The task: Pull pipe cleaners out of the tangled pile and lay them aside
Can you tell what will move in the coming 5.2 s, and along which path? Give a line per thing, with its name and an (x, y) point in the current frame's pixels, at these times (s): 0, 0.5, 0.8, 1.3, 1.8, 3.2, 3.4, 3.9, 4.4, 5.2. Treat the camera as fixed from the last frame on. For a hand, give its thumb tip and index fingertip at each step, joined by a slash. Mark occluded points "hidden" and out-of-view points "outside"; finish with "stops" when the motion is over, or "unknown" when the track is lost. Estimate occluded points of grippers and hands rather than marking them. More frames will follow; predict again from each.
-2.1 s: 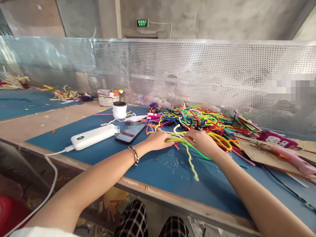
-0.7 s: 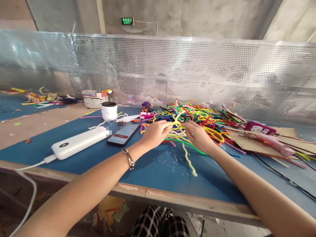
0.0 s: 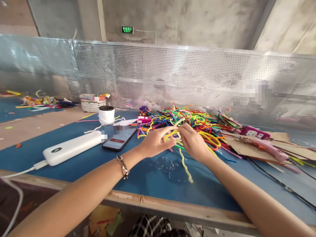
bright yellow pipe cleaner: (175, 132) (186, 136) (199, 136) (171, 122) (165, 114) (164, 113) (164, 113) (159, 116) (166, 113) (167, 114)
left hand: (177, 138)/(178, 129) (177, 151)/(179, 133) (174, 134)/(176, 133) (150, 110)/(154, 100) (138, 103)/(143, 98) (143, 110)/(148, 108) (142, 110)/(146, 108) (126, 106)/(136, 106) (131, 104)/(139, 104) (134, 103)/(140, 108)
right hand: (180, 133)/(173, 134) (174, 139)/(173, 142) (172, 140)/(169, 143) (184, 129)/(181, 131) (200, 123)/(198, 125) (185, 130)/(182, 131) (183, 132)/(180, 132) (188, 129)/(189, 136) (205, 115)/(202, 123) (210, 113)/(208, 121)

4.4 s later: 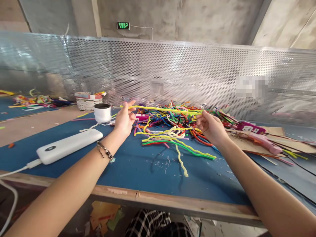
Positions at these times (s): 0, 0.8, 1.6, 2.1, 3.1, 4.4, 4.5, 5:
bright yellow pipe cleaner: (162, 109) (163, 110) (158, 106) (148, 115) (156, 113) (200, 56) (174, 103) (166, 117)
left hand: (126, 101)/(134, 101) (129, 100)/(136, 105) (118, 92)/(121, 100) (106, 90)/(113, 96) (107, 117)/(111, 113) (168, 92)/(160, 103) (170, 99)/(161, 110) (164, 125)/(153, 131)
right hand: (200, 111)/(197, 118) (205, 108)/(203, 116) (207, 111)/(207, 120) (194, 136)/(197, 142) (200, 111)/(202, 121) (176, 98)/(173, 82) (177, 107)/(174, 103) (167, 125)/(167, 131)

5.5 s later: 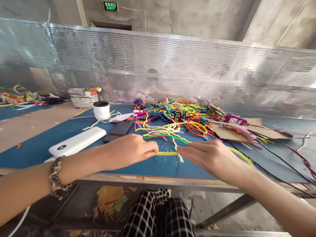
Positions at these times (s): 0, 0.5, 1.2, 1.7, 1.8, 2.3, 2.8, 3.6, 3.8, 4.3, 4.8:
bright yellow pipe cleaner: (174, 153) (169, 161) (169, 158) (169, 155) (169, 157) (170, 160) (169, 164) (203, 150) (204, 144) (171, 146) (165, 147)
left hand: (153, 152)/(151, 156) (144, 159)/(142, 164) (137, 155)/(133, 162) (132, 153)/(130, 159) (132, 153)/(132, 159) (131, 152)/(131, 160) (158, 176)/(168, 165) (164, 155)/(163, 160) (165, 154)/(161, 158) (154, 145)/(153, 149) (138, 146)/(138, 150)
right hand: (186, 154)/(179, 155) (193, 160)/(187, 164) (206, 158)/(198, 161) (215, 155)/(201, 155) (215, 156)/(201, 157) (214, 157)/(202, 159) (181, 169)/(172, 161) (169, 158)/(169, 159) (171, 154)/(169, 156) (189, 147)/(186, 149) (193, 146)/(190, 147)

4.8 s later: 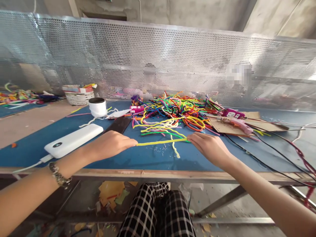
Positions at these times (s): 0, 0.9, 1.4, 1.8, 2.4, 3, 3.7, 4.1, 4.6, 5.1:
bright yellow pipe cleaner: (162, 142) (163, 160) (167, 153) (158, 143) (161, 162) (167, 151) (172, 147) stops
pale yellow wavy pipe cleaner: (173, 144) (173, 144) (173, 144) (173, 144) (173, 144) (173, 144) (183, 112) (191, 85) (180, 56) (188, 80)
left hand: (134, 142)/(135, 145) (118, 146)/(122, 157) (120, 139)/(121, 148) (116, 132)/(117, 142) (119, 152)/(124, 156) (140, 161)/(146, 154) (150, 133)/(154, 136) (161, 117)/(164, 116) (172, 135)/(176, 134) (162, 110)/(168, 111)
right hand: (190, 140)/(188, 141) (208, 174)/(208, 185) (218, 171)/(217, 179) (199, 153)/(195, 158) (203, 159)/(198, 161) (194, 154)/(192, 155) (192, 101)/(188, 108) (210, 73)/(203, 75) (217, 50)/(207, 54) (225, 77)/(214, 83)

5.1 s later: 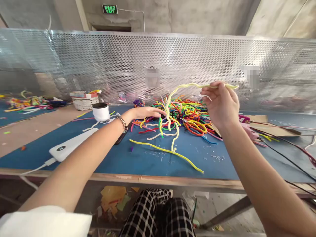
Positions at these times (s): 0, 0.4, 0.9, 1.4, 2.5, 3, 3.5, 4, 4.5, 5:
pale yellow wavy pipe cleaner: (185, 86) (167, 107) (143, 141) (138, 148) (169, 132) (168, 126) (165, 124) (167, 128) (163, 131) (158, 134)
left hand: (161, 115)/(167, 115) (170, 96)/(175, 98) (165, 117)/(162, 122) (169, 126)/(160, 132) (159, 134)/(157, 139) (146, 125)/(147, 128) (133, 121)/(135, 122) (129, 120)/(131, 122) (160, 127)/(160, 135) (154, 133)/(156, 141)
right hand: (221, 83)/(211, 89) (194, 100)/(187, 105) (173, 122)/(163, 116) (174, 127)/(169, 129) (183, 132)/(180, 137) (199, 130)/(192, 130) (205, 132)/(199, 133) (211, 139)/(205, 140) (164, 129)/(160, 123) (166, 137)/(162, 143)

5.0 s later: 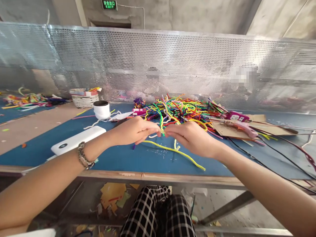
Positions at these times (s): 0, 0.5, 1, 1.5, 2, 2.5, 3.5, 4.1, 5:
pale yellow wavy pipe cleaner: (162, 132) (164, 137) (210, 130) (205, 136) (171, 152) (173, 139) (171, 141) (169, 146) (172, 140)
left hand: (159, 131)/(160, 139) (143, 129)/(141, 136) (163, 133)/(165, 140) (161, 152)/(148, 158) (156, 145)/(151, 143) (154, 135)/(145, 145) (174, 141)/(165, 154) (163, 146)/(160, 157) (171, 146)/(167, 150)
right hand: (170, 135)/(165, 141) (184, 137)/(185, 148) (177, 137)/(174, 139) (178, 149)/(176, 150) (178, 150)/(181, 163) (190, 141)/(184, 141) (178, 139)/(178, 142) (184, 146)/(179, 146) (175, 144)/(177, 153)

